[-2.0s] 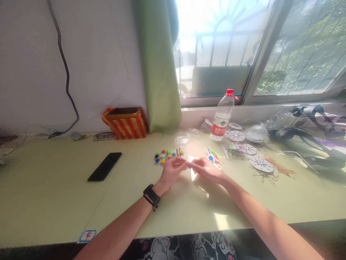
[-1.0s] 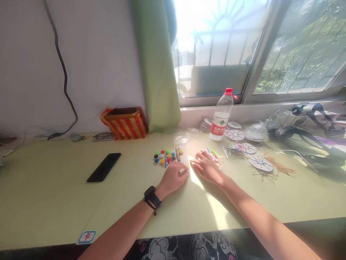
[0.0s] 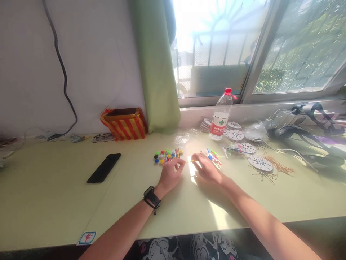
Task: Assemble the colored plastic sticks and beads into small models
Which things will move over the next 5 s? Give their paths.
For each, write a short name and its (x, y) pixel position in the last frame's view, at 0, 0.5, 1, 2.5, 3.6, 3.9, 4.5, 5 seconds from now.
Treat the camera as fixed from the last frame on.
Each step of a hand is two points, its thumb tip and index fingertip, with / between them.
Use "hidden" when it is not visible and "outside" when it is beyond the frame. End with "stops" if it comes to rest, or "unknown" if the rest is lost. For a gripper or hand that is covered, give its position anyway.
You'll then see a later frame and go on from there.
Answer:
yellow plastic stick: (188, 161) (187, 151) (187, 154) (187, 154) (191, 161) (191, 161) (191, 161) (190, 166)
yellow bead: (181, 152) (181, 152) (181, 152) (181, 152) (186, 166) (186, 168) (188, 169) (189, 170)
left hand: (184, 164)/(186, 165) (179, 161)/(179, 158) (181, 164)/(183, 164) (184, 166)/(185, 167) (186, 169)/(187, 160) (188, 170)/(190, 169) (191, 173)/(191, 173) (190, 174)/(192, 175)
right hand: (196, 162)/(193, 163) (198, 164)/(190, 160) (194, 165)/(189, 160) (190, 165)/(185, 157) (191, 163)/(206, 169) (191, 161)/(206, 167) (191, 158)/(193, 162) (191, 160)/(193, 164)

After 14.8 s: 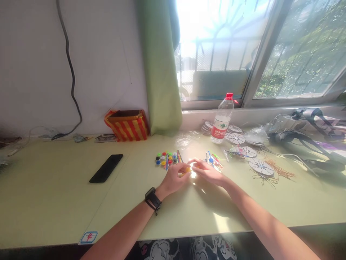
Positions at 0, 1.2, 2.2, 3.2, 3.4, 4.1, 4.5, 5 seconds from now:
yellow plastic stick: (187, 170) (187, 171) (189, 174) (186, 179) (190, 180) (186, 178) stops
yellow bead: (188, 170) (188, 170) (187, 173) (187, 178) stops
green stick and bead model: (215, 157) (215, 157) hidden (192, 175) stops
blue stick and bead model: (211, 160) (211, 160) (203, 168) (202, 179) stops
left hand: (191, 174)/(193, 169) (191, 173)/(191, 174) (193, 176)/(195, 172) (199, 187)/(198, 166) (200, 193)/(200, 167) (194, 155)/(195, 150) (176, 142)/(176, 137) (181, 138)/(177, 137)
right hand: (191, 167)/(188, 165) (190, 170)/(187, 170) (196, 170)/(191, 163) (199, 154)/(193, 157) (200, 152)/(197, 157) (190, 155)/(185, 151) (191, 149)/(188, 147) (198, 142)/(195, 138)

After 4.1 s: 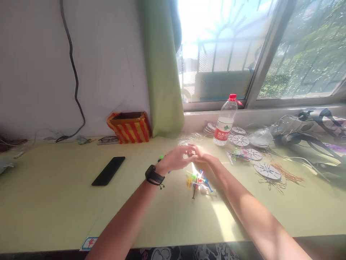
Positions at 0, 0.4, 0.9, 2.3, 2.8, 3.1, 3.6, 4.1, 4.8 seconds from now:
clear plastic bag: (189, 142) (189, 142) (190, 143) (182, 140) (178, 141) (179, 139) (185, 136) (186, 135) (190, 143)
left hand: (197, 158)/(199, 153) (179, 144)/(178, 139) (184, 140)/(180, 139) (184, 134)/(184, 138) (182, 134)/(185, 133) (184, 134)/(184, 126) (185, 148)/(187, 148) (182, 148)/(181, 150) (182, 152)/(179, 151)
right hand: (193, 158)/(188, 153) (194, 151)/(191, 149) (201, 144)/(198, 140) (191, 136)/(186, 137) (185, 143)/(176, 141) (184, 141)/(182, 142) (195, 136)/(197, 136) (198, 141)/(194, 138) (207, 162)/(188, 143)

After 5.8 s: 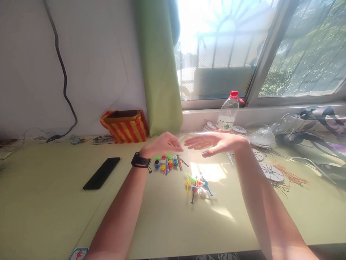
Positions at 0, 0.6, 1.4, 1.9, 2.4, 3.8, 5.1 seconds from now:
yellow plastic stick: (188, 188) (188, 188) (188, 188) (188, 188) (188, 188) (191, 142) (175, 152)
yellow bead: (188, 184) (188, 184) (188, 184) (188, 184) (188, 184) (194, 141) (175, 152)
green stick and bead model: (192, 181) (192, 181) (192, 181) (192, 181) (192, 181) (202, 140) (181, 147)
clear plastic bag: (188, 142) (185, 142) (180, 150) (176, 143) (174, 143) (175, 149) (178, 135)
left hand: (184, 152)/(182, 151) (182, 149)/(187, 138) (191, 170)/(206, 154) (181, 150)/(182, 149) (179, 150)/(184, 146) (183, 150)/(193, 153) (175, 135)/(191, 132)
right hand: (205, 158)/(185, 141) (206, 165)/(184, 141) (198, 177)/(177, 160) (199, 167)/(196, 166) (192, 175)/(192, 174) (204, 137)/(205, 136) (196, 175)/(197, 170)

